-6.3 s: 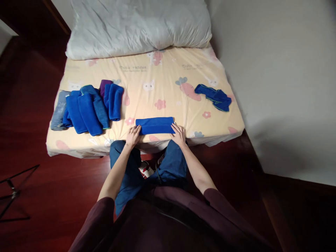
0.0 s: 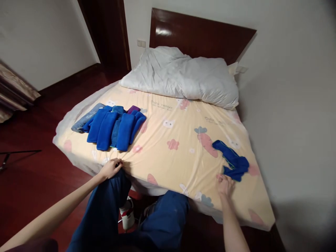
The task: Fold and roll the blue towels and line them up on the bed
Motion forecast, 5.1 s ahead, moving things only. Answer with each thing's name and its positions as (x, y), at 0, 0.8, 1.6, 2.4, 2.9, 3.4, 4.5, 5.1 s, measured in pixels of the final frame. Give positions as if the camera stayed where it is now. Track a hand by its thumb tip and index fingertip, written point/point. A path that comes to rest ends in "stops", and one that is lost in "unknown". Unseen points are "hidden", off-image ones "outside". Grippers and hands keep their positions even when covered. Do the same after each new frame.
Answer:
blue towel: (233, 161) (172, 183) (166, 181) (154, 175) (149, 179) (155, 192) (143, 183) (124, 170)
left hand: (123, 164)/(123, 165) (131, 203)/(140, 194) (125, 191)/(126, 188) (122, 173)/(119, 170) (117, 156)/(118, 153) (120, 218)/(125, 211) (115, 202)/(127, 197) (76, 182)/(89, 175)
right hand: (219, 176)/(218, 175) (136, 202)/(131, 203) (179, 202)/(181, 202) (130, 193)/(137, 189) (148, 208)/(150, 212) (124, 213)/(125, 210) (168, 210)/(167, 214) (131, 205)/(133, 203)

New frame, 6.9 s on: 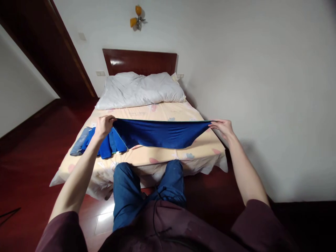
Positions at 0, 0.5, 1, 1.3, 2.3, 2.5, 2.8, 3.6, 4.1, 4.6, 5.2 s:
blue towel: (162, 133) (171, 138) (169, 135) (169, 113) (165, 137) stops
left hand: (115, 119)/(117, 120) (120, 121)/(123, 121) (129, 113)/(131, 113) (125, 96)/(129, 97) (134, 153)/(136, 153) (134, 159)/(137, 159) (146, 151)/(146, 149) (156, 148)/(154, 143) (155, 148)/(154, 143) (153, 150)/(152, 145) (157, 147)/(156, 142)
right hand: (208, 121)/(210, 121) (226, 126)/(229, 129) (214, 117)/(215, 115) (218, 105)/(218, 104) unknown

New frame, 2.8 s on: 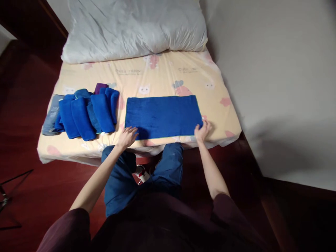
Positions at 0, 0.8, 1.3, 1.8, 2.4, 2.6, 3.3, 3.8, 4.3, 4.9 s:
left hand: (138, 134)/(138, 130) (151, 128)/(149, 120) (150, 128)/(149, 121) (147, 130)/(146, 123) (152, 127)/(152, 119) (158, 121)/(159, 114) (136, 104)/(132, 99) (135, 127)/(133, 120) stops
right hand: (198, 126)/(200, 120) (170, 123)/(171, 117) (190, 122)/(195, 118) (160, 128)/(162, 122) (160, 128)/(162, 122) (160, 129)/(162, 123) (160, 129)/(162, 122) (160, 128)/(162, 122) (156, 121)/(156, 115) (186, 100)/(190, 96)

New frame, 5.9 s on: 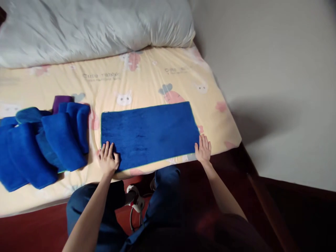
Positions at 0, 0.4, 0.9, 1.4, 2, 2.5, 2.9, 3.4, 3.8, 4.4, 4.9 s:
blue towel: (151, 134) (151, 134) (151, 134) (151, 134) (151, 134) (151, 134) (151, 134) (153, 135) (153, 134) (152, 142) (146, 158)
left hand: (115, 154)/(112, 144) (119, 182)/(116, 169) (96, 229)/(82, 218) (97, 227)/(82, 217) (96, 227)/(81, 217) (96, 204)/(95, 192) (144, 115)/(146, 113) (150, 111)/(149, 108) (148, 105)/(148, 102) (143, 95)/(143, 94) (57, 101)/(57, 92)
right hand: (197, 144)/(200, 136) (189, 158)/(194, 148) (168, 200)/(174, 184) (169, 194)/(168, 182) (161, 164)/(161, 168) (159, 160)/(158, 161) (161, 161)/(157, 158) (160, 161)/(157, 158) (159, 165)/(155, 162) (170, 173)/(166, 173) (227, 174)/(216, 152)

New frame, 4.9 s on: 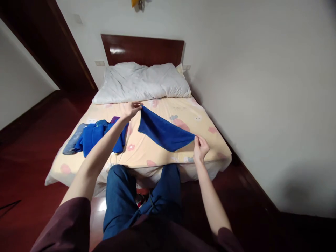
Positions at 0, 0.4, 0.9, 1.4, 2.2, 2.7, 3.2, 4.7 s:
blue towel: (164, 131) (158, 131) (158, 143) (163, 152) (154, 141) (155, 141) (156, 148) (157, 150)
left hand: (143, 108)/(143, 106) (127, 110)/(125, 107) (119, 131)/(117, 126) (133, 130)/(129, 126) (133, 154)/(133, 148) (134, 156)/(133, 151) (136, 162)/(133, 158) (138, 133)/(137, 134)
right hand: (196, 136)/(196, 136) (197, 118)/(200, 117) (206, 135)/(208, 129) (192, 130)/(197, 127) (174, 149)/(176, 150) (177, 153)/(179, 153) (177, 161)/(180, 161) (172, 133)/(173, 135)

